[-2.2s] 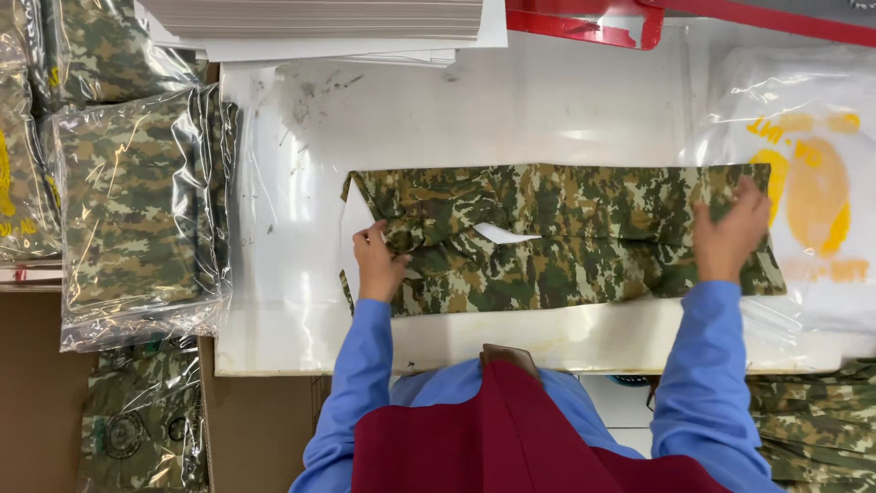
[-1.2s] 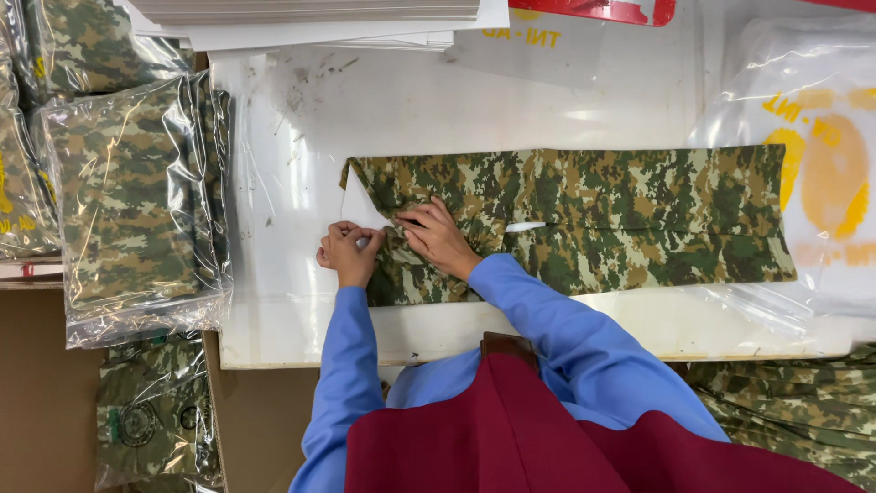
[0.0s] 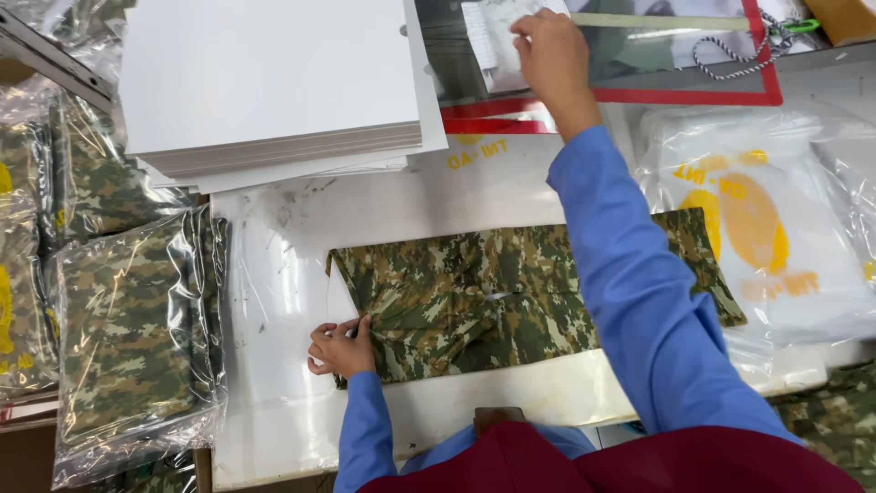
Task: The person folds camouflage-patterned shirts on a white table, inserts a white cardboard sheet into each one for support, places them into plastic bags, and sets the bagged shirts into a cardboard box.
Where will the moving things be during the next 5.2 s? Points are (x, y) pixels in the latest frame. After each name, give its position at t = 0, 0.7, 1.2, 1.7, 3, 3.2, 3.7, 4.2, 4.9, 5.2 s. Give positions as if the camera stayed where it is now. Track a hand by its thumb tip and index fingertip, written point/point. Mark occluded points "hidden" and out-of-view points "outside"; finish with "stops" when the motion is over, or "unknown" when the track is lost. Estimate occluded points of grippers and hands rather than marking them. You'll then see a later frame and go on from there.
camouflage shirt: (527, 294) (532, 292) (547, 287) (539, 296) (513, 288) (445, 295) (437, 268) (458, 261) (465, 261) (465, 261)
white cardboard sheet: (339, 296) (336, 301) (337, 303) (328, 309) (312, 315) (312, 315) hidden hidden hidden hidden
small clear clip: hidden hidden (370, 313) (357, 323) (346, 311) (346, 311) hidden hidden hidden hidden
clear plastic bag with yellow logo: (712, 226) (712, 226) (712, 226) (712, 226) (712, 226) (712, 226) (712, 226) (729, 236) (708, 246) (705, 249)
left hand: (368, 317)/(359, 326) (361, 320)/(358, 324) (366, 322)/(360, 326) (367, 329)/(360, 334) (395, 329)/(382, 323) (358, 335)/(324, 327) (442, 412)/(417, 391) (429, 366)/(414, 349) (452, 364)/(427, 335) (470, 359)/(451, 326)
right hand: (512, 45)/(507, 37) (506, 8)/(505, 18) (366, 308)/(363, 310) (348, 322)/(350, 321) (644, 260)/(672, 260) (484, 274)/(504, 242) (485, 317)/(461, 307) (609, 291)/(626, 268) (689, 325)/(658, 310) (641, 321)/(657, 308)

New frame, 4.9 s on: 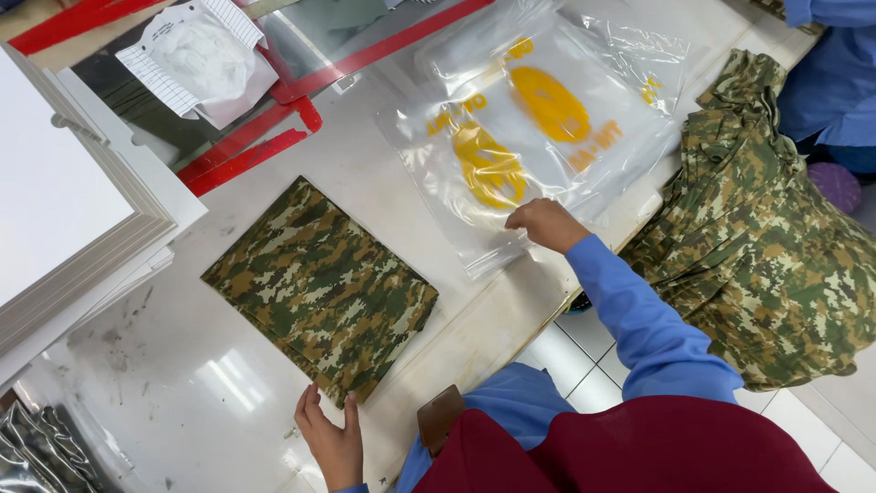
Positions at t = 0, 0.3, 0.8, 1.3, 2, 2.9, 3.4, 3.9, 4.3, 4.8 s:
clear plastic bag with yellow logo: (486, 164) (485, 168) (441, 185) (282, 302) (286, 310) (291, 295) (300, 333) (267, 373) (142, 337) (231, 317)
clear plastic bag with yellow logo: (547, 107) (547, 107) (547, 107) (490, 168) (563, 123) stops
left hand: (350, 398)/(313, 386) (362, 384)/(327, 366) (379, 369)/(344, 344) (319, 398)/(319, 387) (337, 380)/(339, 378) (343, 366)/(353, 388) (368, 396)/(355, 408) (318, 459)/(301, 435) (241, 408)/(171, 397) (318, 415)/(274, 414)
right hand: (531, 227)/(504, 229) (496, 246)/(503, 226) (470, 162)/(471, 171) (435, 270)/(426, 239) (379, 331)/(369, 316) (399, 312)/(381, 285) (375, 325)/(356, 331) (410, 346)/(404, 318) (348, 241)/(329, 208) (386, 295)/(390, 288)

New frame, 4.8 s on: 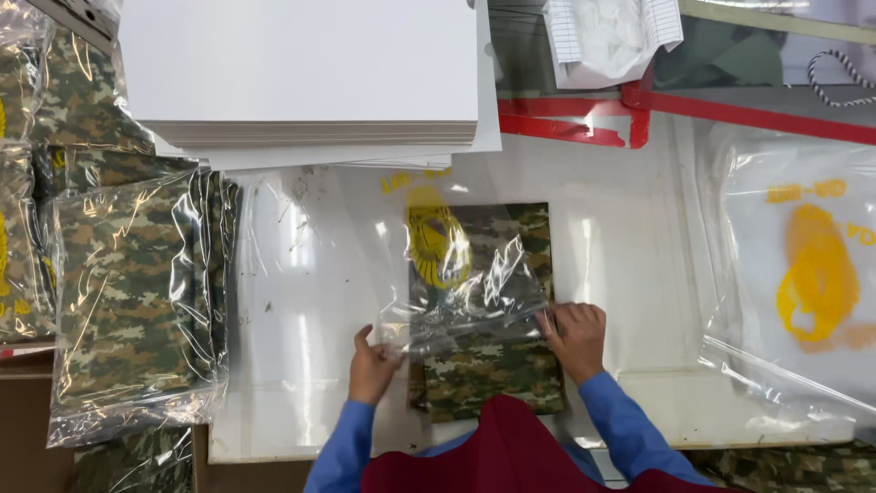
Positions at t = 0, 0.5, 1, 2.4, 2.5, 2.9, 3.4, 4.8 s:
camouflage shirt: (485, 312) (485, 312) (485, 312) (485, 312) (485, 312) (477, 328) (489, 328) outside
clear plastic bag with yellow logo: (449, 249) (459, 181) (463, 186) (429, 214) (424, 213) (432, 209) (478, 199) outside
left hand: (405, 354)/(372, 324) (393, 198)/(364, 175) (401, 219)/(375, 186) (519, 213)/(519, 189) (504, 228)/(497, 198) (486, 225)/(489, 213) (414, 275)/(418, 256) outside
right hand: (541, 314)/(547, 310) (520, 166)/(520, 161) (521, 181)/(527, 176) (517, 250)/(538, 232) (513, 249)/(537, 231) (504, 249)/(523, 229) (559, 257)/(551, 259) (672, 380)/(672, 394)

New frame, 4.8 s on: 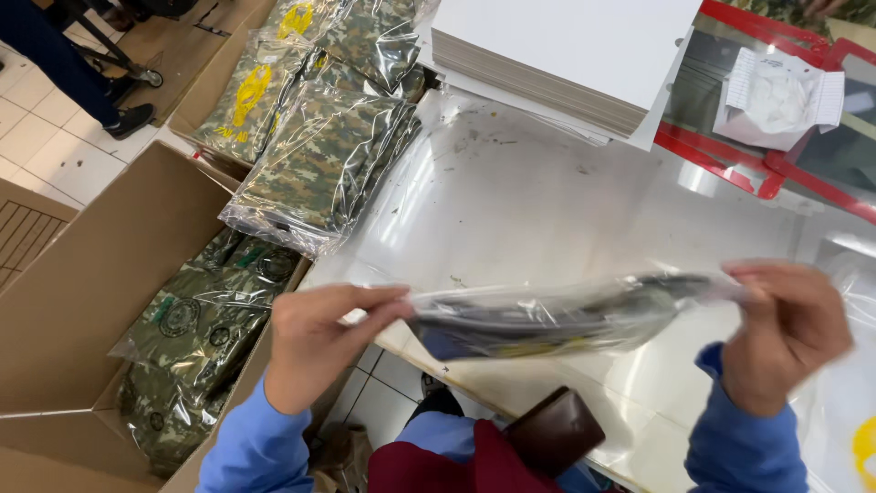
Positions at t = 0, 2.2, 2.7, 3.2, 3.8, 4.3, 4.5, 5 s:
camouflage shirt: (547, 323) hidden hidden hidden hidden (448, 192) stops
clear plastic bag with yellow logo: (547, 318) hidden hidden hidden hidden (442, 194) stops
camouflage shirt: hidden outside outside outside outside outside (579, 378) (594, 295)
right hand: (749, 279)/(745, 290) outside outside outside outside outside outside (708, 319)/(747, 315)

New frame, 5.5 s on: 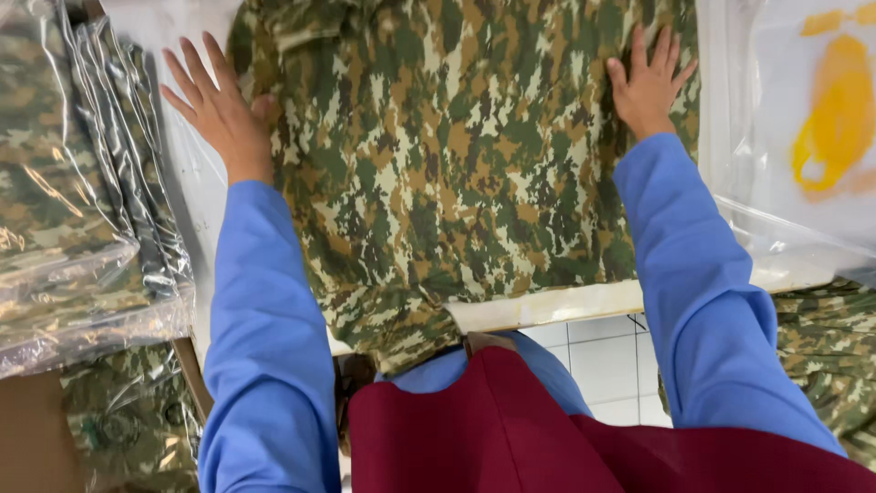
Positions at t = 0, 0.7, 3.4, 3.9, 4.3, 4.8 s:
camouflage shirt: (458, 157) (456, 162) (464, 130) stops
left hand: (272, 104)/(208, 33) (319, 300)/(294, 271) outside unknown
right hand: (612, 58)/(638, 28) (610, 212)/(639, 180) (618, 228)/(642, 200) (619, 232)/(642, 203) (620, 221)/(653, 190) (649, 28)/outside

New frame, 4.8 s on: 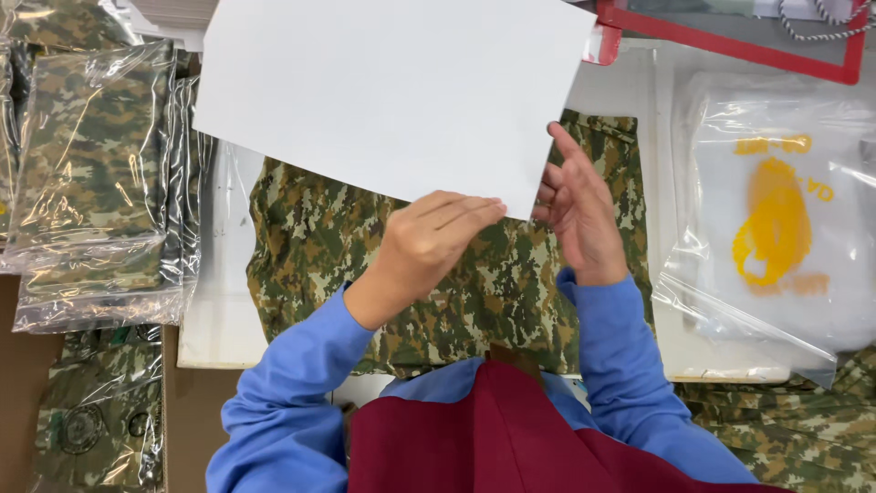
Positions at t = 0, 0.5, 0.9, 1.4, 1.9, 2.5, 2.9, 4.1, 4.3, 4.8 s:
camouflage shirt: (458, 281) (458, 281) (458, 281) (458, 281) (458, 281) (458, 281) (458, 281) (497, 169) (497, 169) (527, 135)
white cardboard sheet: (397, 96) (428, 122) (465, 161) (502, 224) (364, 225) (360, 234) (355, 237) (363, 197) stops
white cardboard sheet: (394, 89) outside outside hidden hidden hidden hidden hidden hidden hidden
left hand: (495, 213)/(508, 211) (415, 87)/(387, 59) (284, 26)/outside (335, 259)/(307, 240) (256, 291)/(254, 299) (258, 290)/(255, 296) (244, 339)/(221, 345) (335, 230)/(326, 231) (323, 219)/(315, 226) (319, 222)/(311, 230)
right hand: (571, 172)/(554, 135) (494, 110)/(505, 77) (571, 211)/(584, 187) (584, 264)/(586, 260) (456, 249)/(454, 242) (453, 260)/(455, 257) (445, 263)/(458, 238) (510, 342)/(498, 299) (590, 328)/(572, 309) (642, 247)/(660, 229)

